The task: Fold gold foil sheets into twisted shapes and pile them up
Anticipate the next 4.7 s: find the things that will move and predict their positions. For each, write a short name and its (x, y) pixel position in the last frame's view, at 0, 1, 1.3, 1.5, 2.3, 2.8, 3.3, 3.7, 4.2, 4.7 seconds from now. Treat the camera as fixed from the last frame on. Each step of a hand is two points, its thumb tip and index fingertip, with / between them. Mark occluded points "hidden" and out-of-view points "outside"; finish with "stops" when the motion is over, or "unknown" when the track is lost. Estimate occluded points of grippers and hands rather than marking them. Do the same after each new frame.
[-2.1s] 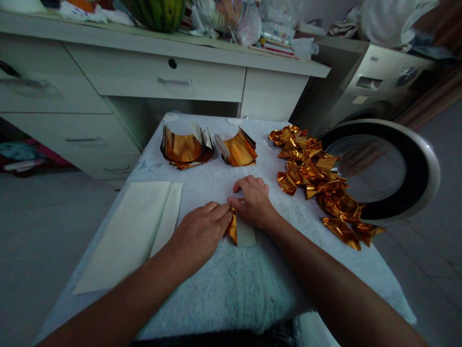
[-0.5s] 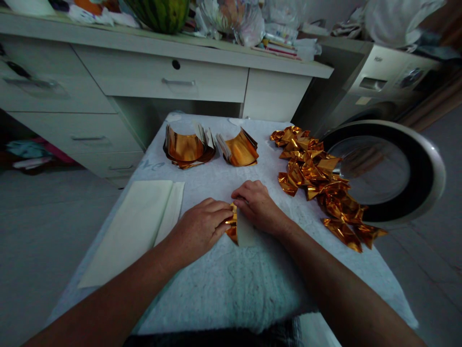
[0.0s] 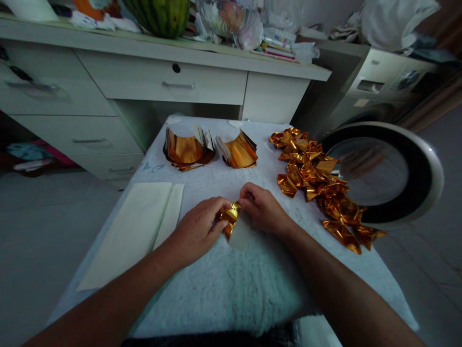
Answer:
gold foil sheet: (235, 223) (229, 214) (226, 211) stops
left hand: (225, 221)/(231, 214) (220, 216)/(224, 219) (215, 221)/(222, 225) (215, 221)/(221, 225) (216, 222)/(219, 227) (213, 223)/(217, 225) (217, 225)/(217, 226) (215, 223)/(218, 225) (217, 224)/(218, 224) (217, 224)/(222, 223)
right hand: (242, 202)/(242, 203) (240, 209)/(234, 212) (238, 234)/(231, 231) (241, 230)/(230, 228) (226, 229)/(225, 233) (229, 222)/(229, 226) (229, 221)/(230, 225) (229, 221)/(229, 225) (229, 221)/(230, 224) (230, 223)/(226, 215)

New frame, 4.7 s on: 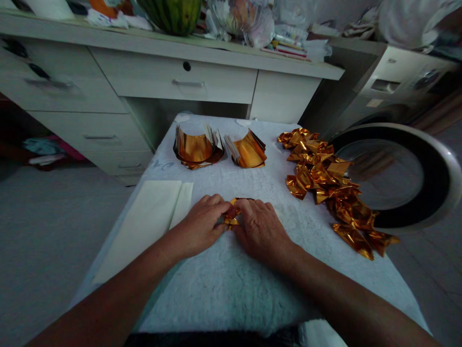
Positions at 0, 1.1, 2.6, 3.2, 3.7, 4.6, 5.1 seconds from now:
gold foil sheet: (232, 213) (238, 213) (242, 215) (237, 214) (236, 208) (240, 211) (240, 210)
left hand: (225, 224)/(230, 222) (227, 222)/(230, 213) (228, 221)/(229, 224) (226, 222)/(231, 204) (220, 200)/(224, 199) (233, 221)/(239, 214) (237, 229)/(238, 216)
right hand: (239, 223)/(234, 215) (248, 204)/(248, 204) (258, 197)/(256, 205) (251, 207)/(253, 209) (251, 206)/(250, 211) (259, 216)/(243, 217) (257, 220)/(255, 223)

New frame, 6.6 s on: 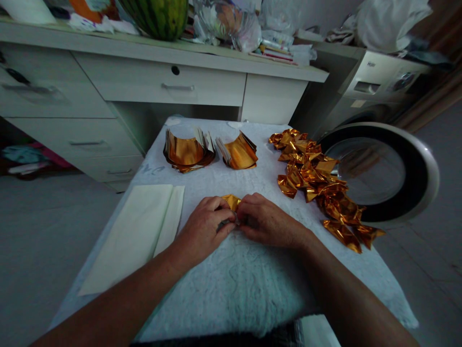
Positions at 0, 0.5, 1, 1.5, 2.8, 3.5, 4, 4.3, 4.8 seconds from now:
right hand: (242, 228)/(241, 226) (243, 224)/(241, 227) (245, 218)/(240, 214) (251, 212)/(241, 214) (243, 217)/(239, 215) stops

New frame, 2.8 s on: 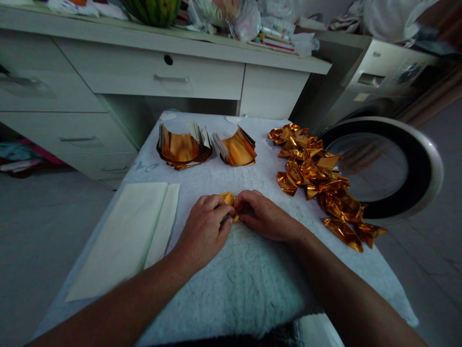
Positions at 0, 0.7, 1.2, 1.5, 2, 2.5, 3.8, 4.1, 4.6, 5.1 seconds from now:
left hand: (229, 218)/(236, 216) (230, 219)/(234, 216) (231, 222)/(229, 221) (230, 219)/(229, 224) (230, 218)/(229, 224) (227, 219)/(235, 217) (224, 220)/(233, 216) stops
right hand: (242, 216)/(237, 213) (238, 219)/(236, 214) (235, 217)/(237, 214) (237, 218)/(236, 214) (239, 217)/(236, 214) (239, 215)/(234, 207) (251, 218)/(235, 208) (241, 221)/(237, 220) (237, 220)/(232, 220) (236, 221)/(230, 218)

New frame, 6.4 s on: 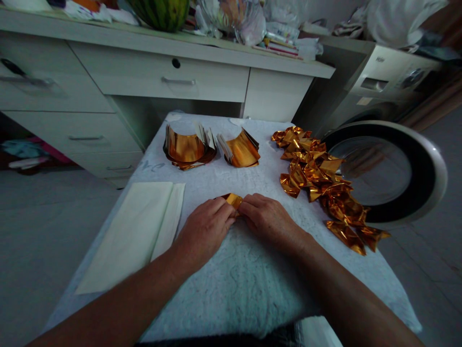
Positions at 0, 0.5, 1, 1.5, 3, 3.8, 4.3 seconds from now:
left hand: (230, 219)/(232, 221) (219, 217)/(221, 214) (224, 214)/(227, 218) (225, 213)/(226, 215) (225, 209)/(217, 215) (219, 210)/(219, 210) (216, 210)/(224, 210)
right hand: (244, 213)/(241, 217) (252, 210)/(244, 213) (249, 211)/(242, 212) (250, 210)/(244, 214) (245, 203)/(248, 211) (247, 205)/(247, 206) (237, 208)/(235, 213)

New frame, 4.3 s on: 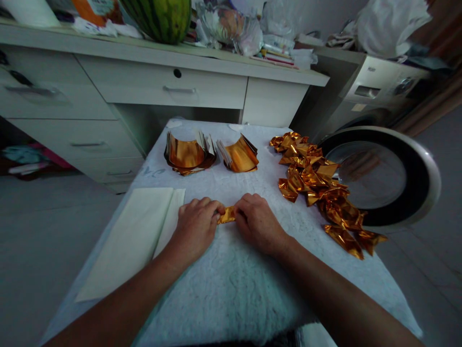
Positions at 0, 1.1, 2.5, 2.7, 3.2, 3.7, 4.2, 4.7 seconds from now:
left hand: (216, 214)/(223, 215) (211, 219)/(223, 216) (213, 225)/(224, 218) (222, 226)/(224, 218) (220, 215)/(224, 213) stops
right hand: (237, 213)/(235, 218) (235, 215)/(237, 213) (245, 220)/(242, 214) (242, 217)/(240, 213) (245, 214)/(242, 209) (244, 214)/(241, 208) (242, 215)/(239, 211) (239, 215)/(237, 213)

